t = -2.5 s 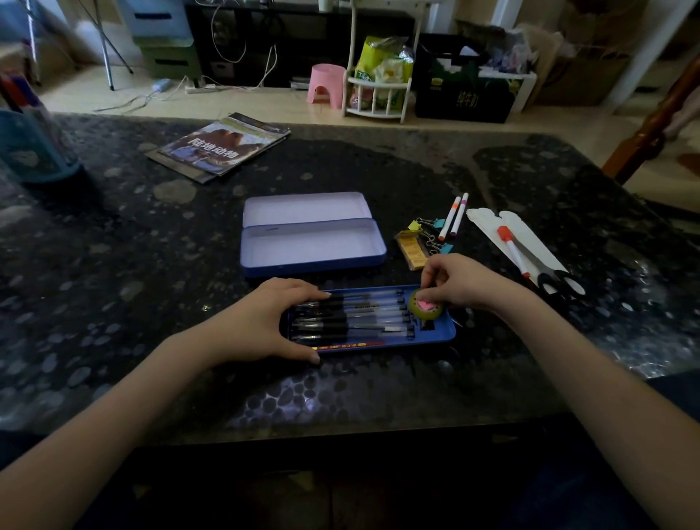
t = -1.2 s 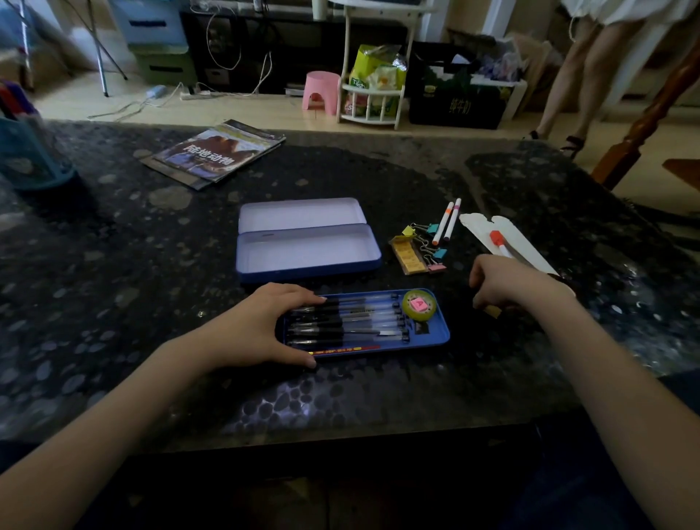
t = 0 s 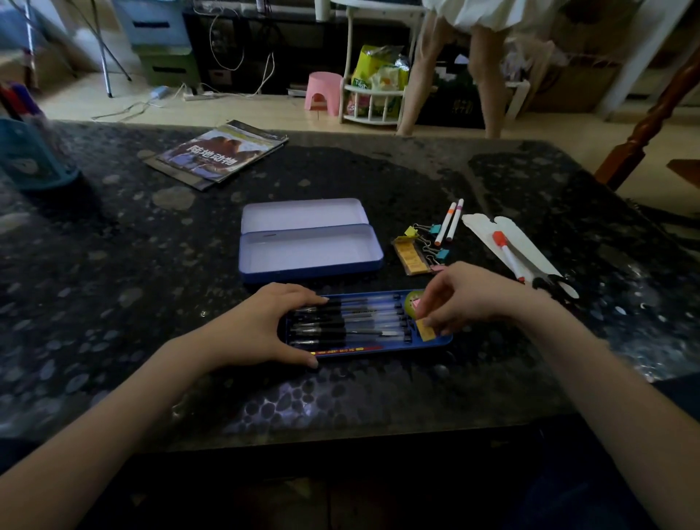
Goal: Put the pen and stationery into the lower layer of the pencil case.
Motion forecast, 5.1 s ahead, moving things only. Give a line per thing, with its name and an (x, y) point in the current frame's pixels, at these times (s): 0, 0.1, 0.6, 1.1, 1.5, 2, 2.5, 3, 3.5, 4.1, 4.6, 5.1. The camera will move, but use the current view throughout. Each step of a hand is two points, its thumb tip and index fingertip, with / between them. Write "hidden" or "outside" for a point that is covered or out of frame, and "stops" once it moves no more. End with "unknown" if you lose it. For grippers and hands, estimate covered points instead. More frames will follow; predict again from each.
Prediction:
small yellow eraser: hidden hidden hidden hidden (444, 319) (440, 333) (441, 337) (442, 337) (440, 330) stops
right hand: (423, 321)/(416, 315) (422, 325)/(416, 319) (420, 331)/(419, 321) (469, 308)/(473, 298) (426, 308)/(430, 302) (427, 321)/(427, 313) (414, 334)/(415, 322) (410, 334)/(415, 324) (454, 275)/(432, 250) (433, 275)/(436, 270) (432, 276)/(434, 271) (461, 256)/(438, 244)

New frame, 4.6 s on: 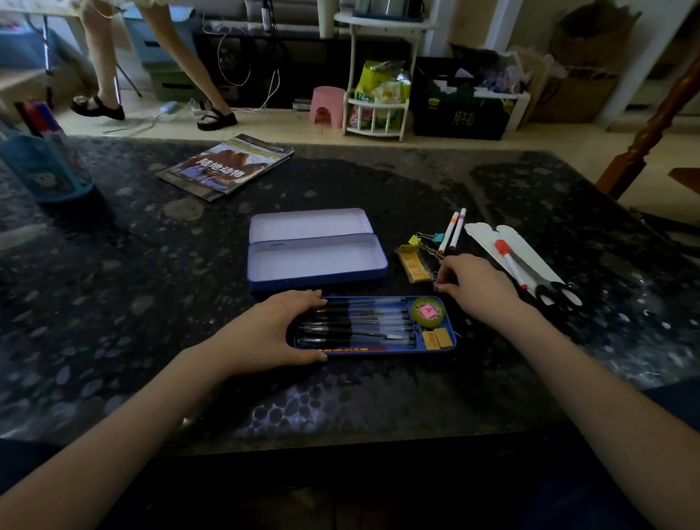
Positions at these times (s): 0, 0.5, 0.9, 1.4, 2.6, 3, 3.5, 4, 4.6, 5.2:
white marker with orange cap: (511, 263) (511, 263) (511, 263) hidden (479, 252) (462, 259) (470, 257) (471, 269) stops
left hand: (331, 362)/(332, 294) (329, 362)/(331, 293) (330, 357)/(331, 294) (329, 358)/(330, 293) (328, 356)/(329, 291) (329, 333)/(332, 286) (291, 285)/(305, 276) (274, 289)/(281, 275) (277, 285)/(280, 280) (277, 284)/(282, 283)
right hand: (435, 284)/(438, 279) (463, 264)/(442, 253) (458, 260)/(448, 249) (502, 255)/(488, 242) (485, 261)/(486, 260) (458, 260)/(466, 254) (470, 259)/(466, 237) (469, 256)/(456, 231) (460, 243)/(460, 226) (505, 269)/(512, 253)

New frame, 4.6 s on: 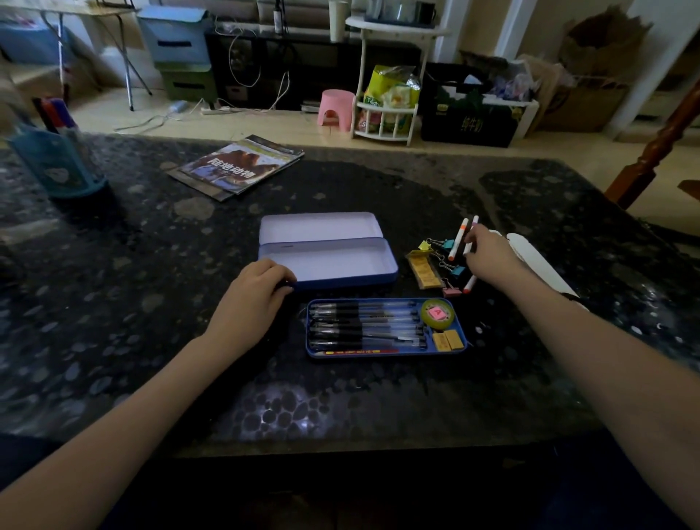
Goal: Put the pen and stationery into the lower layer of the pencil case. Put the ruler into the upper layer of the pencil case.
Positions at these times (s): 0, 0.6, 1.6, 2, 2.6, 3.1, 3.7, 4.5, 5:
blue pencil case tray with pens: (385, 328) (385, 328) (385, 328) (319, 332) (193, 328) (186, 338) (165, 321) (175, 317) (175, 317)
open blue pencil case: (326, 250) (326, 250) (326, 250) (326, 250) (326, 250) (330, 254) (356, 304) stops
pale pink bookmark with white back: (508, 246) (508, 246) (508, 246) (508, 246) (508, 246) (508, 246) (508, 246) (508, 246) (514, 265)
left hand: (287, 286)/(290, 281) (287, 286)/(291, 284) (312, 305)/(297, 324) (251, 310)/(241, 328) (138, 303)/(117, 320) (244, 369)/(251, 288) (259, 324)/(243, 266) (299, 304)/(307, 275) (297, 304)/(308, 274)
right hand: (470, 250)/(470, 232) (516, 277)/(523, 261) (439, 309)/(453, 322) (390, 310)/(399, 325) (291, 300)/(298, 314) (361, 281)/(353, 283) (391, 351)/(380, 352) (508, 280)/(510, 253) (507, 277)/(540, 262)

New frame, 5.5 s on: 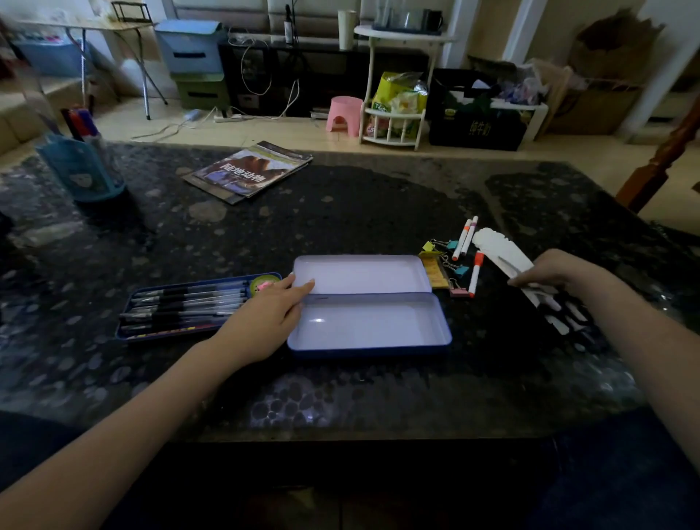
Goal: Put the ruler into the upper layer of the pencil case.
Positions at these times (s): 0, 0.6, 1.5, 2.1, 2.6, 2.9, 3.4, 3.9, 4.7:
dark red bookmark with round emblem: hidden hidden (336, 285) (349, 273) (365, 335) (367, 340) (390, 340) hidden hidden
teal cartoon bookmark: hidden hidden (346, 322) (322, 294) (267, 256) (293, 267) (351, 271) (369, 340) (387, 340)
orange cartoon bookmark: hidden hidden (315, 308) (310, 319) (271, 284) (278, 290) (302, 284) (277, 263) (350, 278)
blue-purple cartoon bookmark: hidden hidden (322, 313) (316, 327) (295, 310) (282, 300) (306, 301) (282, 292) (300, 292)
red bookmark with smiling face: hidden hidden hidden hidden (319, 313) (329, 337) (366, 345) (319, 345) (339, 320)
pale pink bookmark with white back: (516, 266) (436, 231) hidden hidden hidden hidden hidden hidden (338, 308)
left hand: (303, 301)/(315, 273) (310, 300)/(314, 270) (331, 278)/(330, 275) (315, 272)/(320, 268) (263, 236)/(264, 233) (288, 247)/(281, 253) (312, 261)/(316, 262) (287, 245)/(281, 251) (303, 272)/(318, 270)
right hand: (505, 285)/(530, 284) (464, 238)/(459, 229) (342, 299)/(350, 283) (359, 288)/(362, 279) (380, 331)/(375, 322) (379, 332)/(378, 326) (370, 285)/(376, 278) (386, 333)/(391, 327) (377, 287)/(380, 285)

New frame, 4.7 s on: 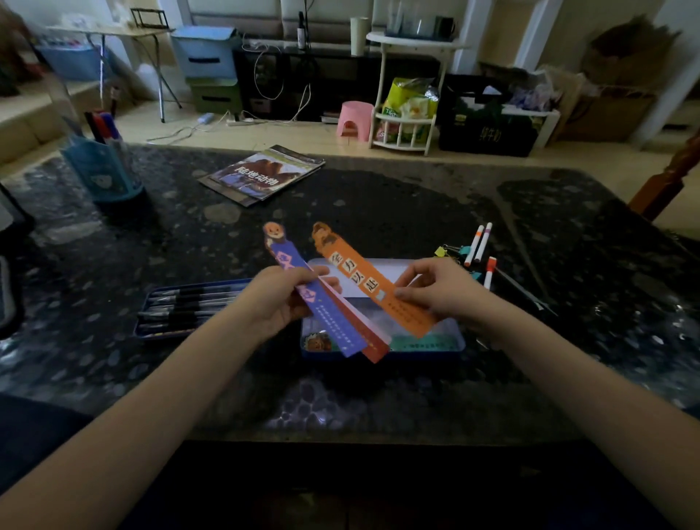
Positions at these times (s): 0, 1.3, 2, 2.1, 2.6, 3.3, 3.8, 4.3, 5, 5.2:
orange cartoon bookmark: (371, 282) (376, 345) (376, 345) (376, 345) (376, 345) (376, 345) (376, 345) hidden hidden hidden
blue-purple cartoon bookmark: (314, 295) (301, 274) (310, 276) (314, 277) (358, 299) (390, 313) (389, 329) (381, 348) (369, 348) (369, 348)
red bookmark with smiling face: (352, 323) (306, 294) (306, 293) (311, 293) (380, 350) (319, 269) (317, 264) (322, 269) (349, 284) (352, 285)
pale pink bookmark with white back: (355, 311) hidden hidden hidden hidden (310, 290) (310, 285) (312, 289) (331, 299) (338, 302)
left hand: (318, 275)/(332, 274) (297, 260)/(302, 253) (308, 265)/(300, 262) (311, 267)/(304, 264) (353, 300)/(351, 289) (309, 262)/(302, 256) (310, 257)/(301, 252) (313, 262)/(304, 256) (340, 279)/(333, 272) (342, 293)/(335, 276)
right hand: (390, 291)/(393, 289) (388, 313)/(357, 322) (368, 325)/(365, 342) (384, 287)/(375, 303) (365, 310)/(366, 295) (396, 302)/(395, 299) (401, 310)/(396, 308) (390, 333)/(390, 328) (371, 313)/(365, 298) (382, 304)/(374, 296)

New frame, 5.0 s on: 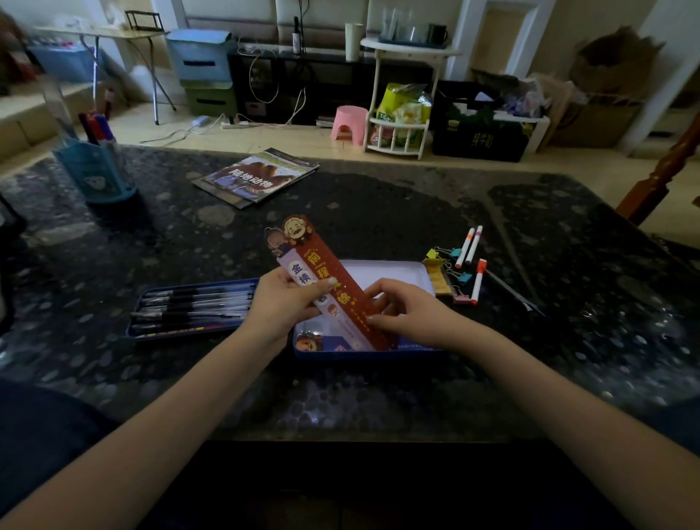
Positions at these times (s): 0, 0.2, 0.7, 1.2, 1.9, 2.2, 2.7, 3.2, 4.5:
red bookmark with smiling face: (341, 284) (345, 286) (366, 300) (369, 337) (369, 343) (369, 345) (369, 345) (369, 345) hidden
pale pink bookmark with white back: (324, 299) (330, 302) (284, 266) (293, 268) (311, 281) (330, 292) (354, 307) (364, 336) (375, 346)
left hand: (333, 280)/(326, 273) (335, 293)/(328, 277) (295, 267)/(293, 255) (292, 260)/(290, 250) (305, 270)/(306, 261) (325, 280)/(324, 274) (318, 281)/(314, 272) (325, 319)/(320, 314) (320, 348)/(326, 333)
right hand: (363, 313)/(358, 298) (374, 304)/(366, 296) (395, 292)/(384, 295) (395, 330)/(388, 326) (402, 346)/(398, 331) (377, 308)/(364, 306) (396, 323)/(388, 317) (409, 328)/(406, 323) (471, 280)/(473, 271)

